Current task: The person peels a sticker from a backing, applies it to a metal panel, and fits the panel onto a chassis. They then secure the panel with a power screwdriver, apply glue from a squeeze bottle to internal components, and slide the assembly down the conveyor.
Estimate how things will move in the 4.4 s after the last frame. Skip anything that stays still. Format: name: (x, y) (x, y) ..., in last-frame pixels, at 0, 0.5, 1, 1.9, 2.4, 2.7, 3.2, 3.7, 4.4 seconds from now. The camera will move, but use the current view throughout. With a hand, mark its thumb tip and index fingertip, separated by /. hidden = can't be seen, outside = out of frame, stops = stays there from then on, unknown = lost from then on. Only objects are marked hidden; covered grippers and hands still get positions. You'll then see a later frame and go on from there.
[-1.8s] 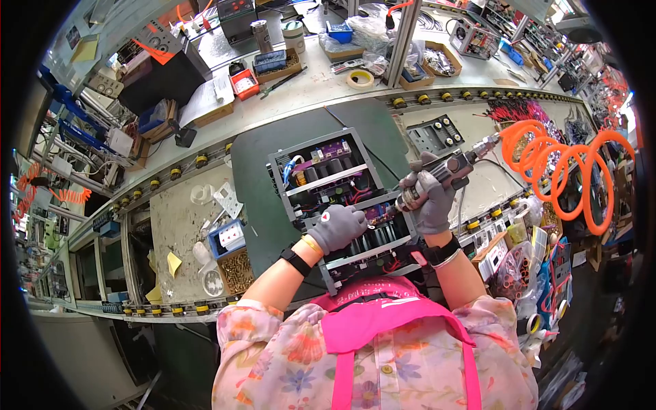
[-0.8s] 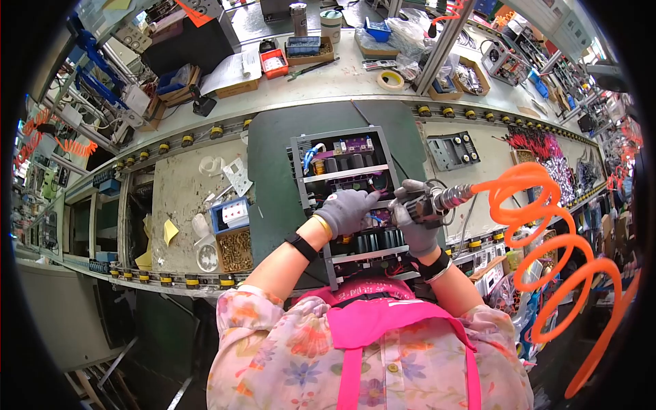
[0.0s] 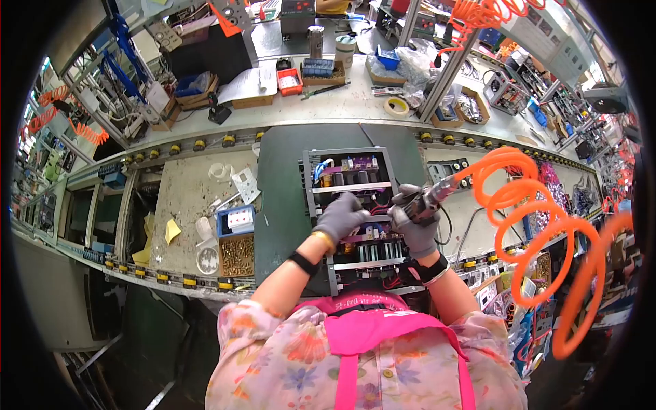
pneumatic screwdriver with orange coiled hose: (420, 204) (487, 219) (492, 230) (451, 146) (484, 75) (462, 106) (436, 116) (422, 129) (397, 132)
left hand: (362, 213)/(356, 211) (354, 235)/(360, 241) (366, 231)/(382, 238) (352, 147)/(370, 175) (328, 83)/(324, 85) (321, 162)/(325, 162) (361, 160)/(351, 163) (358, 162)/(353, 165) (356, 154)/(354, 153)
right hand: (397, 210)/(406, 190) (485, 214)/(487, 176) (489, 225)/(490, 180) (464, 134)/(450, 110) (493, 63)/(478, 48) (467, 92)/(458, 79) (420, 114)/(421, 98) (396, 130)/(403, 113) (372, 137)/(375, 123)

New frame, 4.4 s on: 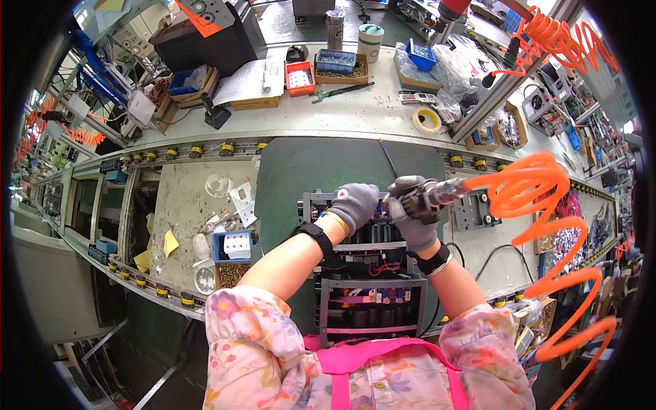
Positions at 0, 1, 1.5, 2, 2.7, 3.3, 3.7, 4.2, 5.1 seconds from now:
pneumatic screwdriver with orange coiled hose: (425, 200) (474, 250) (465, 296) (457, 296) (484, 225) (493, 206) (484, 201) (457, 189) (423, 190)
left hand: (370, 199)/(368, 196) (354, 300)/(361, 289) (356, 300)/(363, 297) (349, 291)/(357, 303) (323, 223)/(325, 194) (316, 233)/(328, 229) (368, 215)/(356, 209) (365, 214)/(353, 210) (357, 207)/(358, 193)
right hand: (391, 201)/(399, 183) (454, 251)/(466, 223) (450, 299)/(460, 270) (440, 296)/(454, 271) (482, 215)/(486, 193) (486, 196)/(489, 180) (477, 188)/(475, 174) (435, 183)/(447, 162) (390, 190)/(405, 165)

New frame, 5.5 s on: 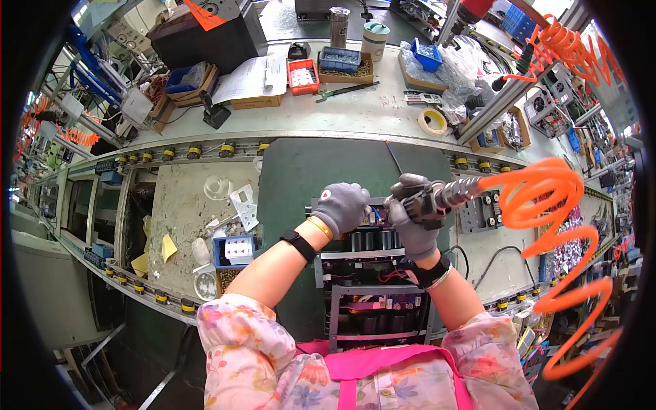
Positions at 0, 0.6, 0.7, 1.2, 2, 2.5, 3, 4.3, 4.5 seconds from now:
pneumatic screwdriver with orange coiled hose: (428, 202) (417, 194) (435, 198) (497, 326) (466, 403) (482, 356) (466, 345) hidden hidden
left hand: (363, 208)/(356, 203) (366, 205)/(357, 197) (357, 197)/(349, 189) (227, 289)/(233, 288) (233, 276)/(233, 273) (232, 304)/(231, 300) (253, 313)/(252, 307) (298, 314)/(285, 298) (298, 315)/(285, 298)
right hand: (393, 202)/(406, 178) (387, 202)/(398, 176) (400, 204)/(415, 178) (492, 321)/(505, 294) (469, 395)/(473, 391) (485, 344)/(489, 348) (464, 340)/(474, 342) (472, 396)/(467, 393) (471, 403)/(465, 399)

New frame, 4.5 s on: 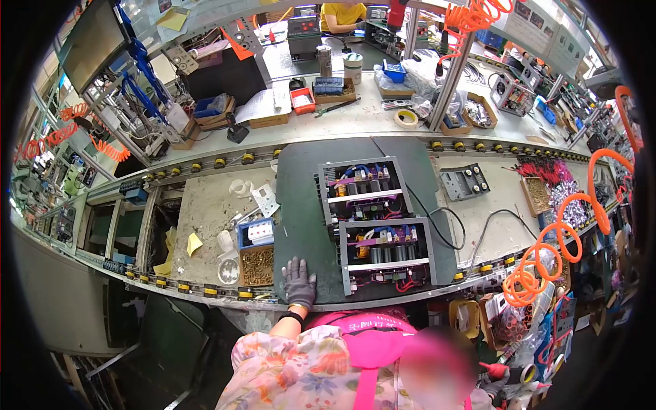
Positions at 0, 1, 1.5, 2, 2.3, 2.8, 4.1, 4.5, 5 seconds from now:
red glue squeeze bottle: hidden (438, 161) (340, 152) (338, 155) (341, 154) (430, 182) (421, 152) (384, 152) (389, 142)
open metal chassis with circuit boards: (363, 192) (363, 192) (363, 192) (363, 192) (363, 192) (362, 190) (362, 168) stops
left hand: (314, 275)/(302, 260) (314, 274)/(303, 260) (314, 273)/(303, 259) (314, 273)/(303, 259) (311, 249)/(301, 242) (330, 226)/(324, 214) (324, 186)/(322, 191) stops
right hand: (507, 363)/(500, 361) (442, 172)/(466, 148) (343, 172)/(349, 152) (340, 173)/(344, 154) (345, 173)/(350, 153) (435, 190)/(442, 173) (429, 158)/(437, 145) (384, 165)/(391, 150) (389, 156)/(397, 140)

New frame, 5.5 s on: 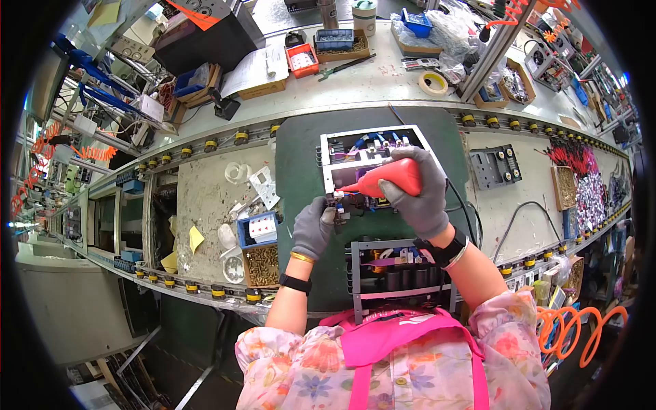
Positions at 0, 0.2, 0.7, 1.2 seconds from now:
red glue squeeze bottle: (390, 179) (391, 183) (390, 190) (380, 191)
open metal chassis with circuit boards: (376, 167) (376, 167) (382, 156) (390, 157)
left hand: (334, 207)/(329, 204) (332, 204)/(328, 204) (321, 174)/(322, 180) (321, 171)/(326, 178)
right hand: (384, 182)/(397, 156) (386, 187)/(399, 158) (382, 202)/(396, 175) (372, 200)/(384, 176)

